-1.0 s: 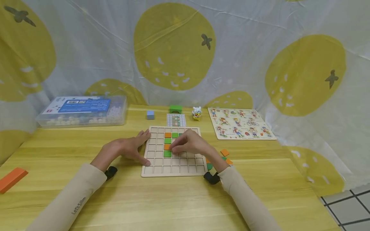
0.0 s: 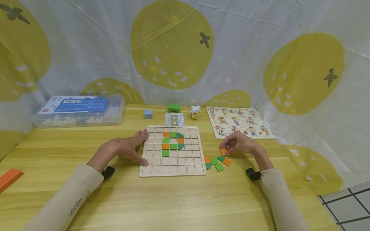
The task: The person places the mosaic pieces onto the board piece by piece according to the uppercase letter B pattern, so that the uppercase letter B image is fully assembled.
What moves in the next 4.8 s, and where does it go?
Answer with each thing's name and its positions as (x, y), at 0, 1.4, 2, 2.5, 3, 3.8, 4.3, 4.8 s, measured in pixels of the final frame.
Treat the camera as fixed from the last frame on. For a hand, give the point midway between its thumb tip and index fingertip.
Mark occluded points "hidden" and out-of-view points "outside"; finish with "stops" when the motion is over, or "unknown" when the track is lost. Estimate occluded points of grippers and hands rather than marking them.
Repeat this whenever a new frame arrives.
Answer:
orange square tile: (224, 151) (174, 153) stops
dark green quarter-circle tile: (221, 158) (221, 158) (221, 158) (220, 158) (219, 158) (192, 148) (183, 154) (182, 153)
right hand: (220, 152) (170, 151) (190, 147) (211, 160) (218, 159) (190, 151) (180, 154) (180, 152)

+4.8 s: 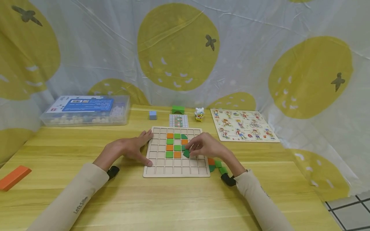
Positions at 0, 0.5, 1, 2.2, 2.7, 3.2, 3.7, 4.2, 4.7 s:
light green square tile: (218, 164) (218, 164) (218, 164) (219, 165) (219, 166) (185, 160) stops
right hand: (184, 153) (182, 153) (184, 153) (215, 166) (215, 165) (181, 158) (182, 163) (184, 161) (207, 167)

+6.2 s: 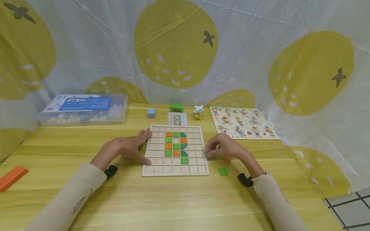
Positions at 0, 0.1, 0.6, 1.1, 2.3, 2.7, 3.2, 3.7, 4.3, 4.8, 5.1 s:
dark green quarter-circle tile: (207, 155) (205, 158) (185, 167) stops
orange square tile: (211, 161) (211, 161) (211, 161) (211, 161) (212, 147) (213, 148) (202, 150) (177, 168) stops
right hand: (203, 156) (199, 157) (181, 166) (182, 168) (209, 148) (210, 150) (199, 151) (173, 166) (174, 168) (216, 161) (220, 170)

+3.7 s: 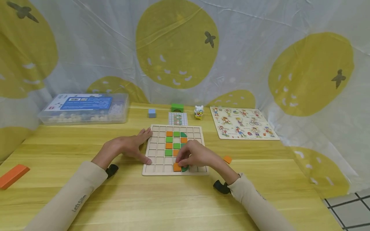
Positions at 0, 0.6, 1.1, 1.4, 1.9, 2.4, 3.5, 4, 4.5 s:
light green square tile: (223, 172) (223, 172) (223, 172) (224, 171) (219, 167) (176, 163) (168, 168) stops
right hand: (174, 166) (174, 168) (216, 160) (220, 170) (216, 170) (173, 163) (172, 161) (217, 159) (222, 162)

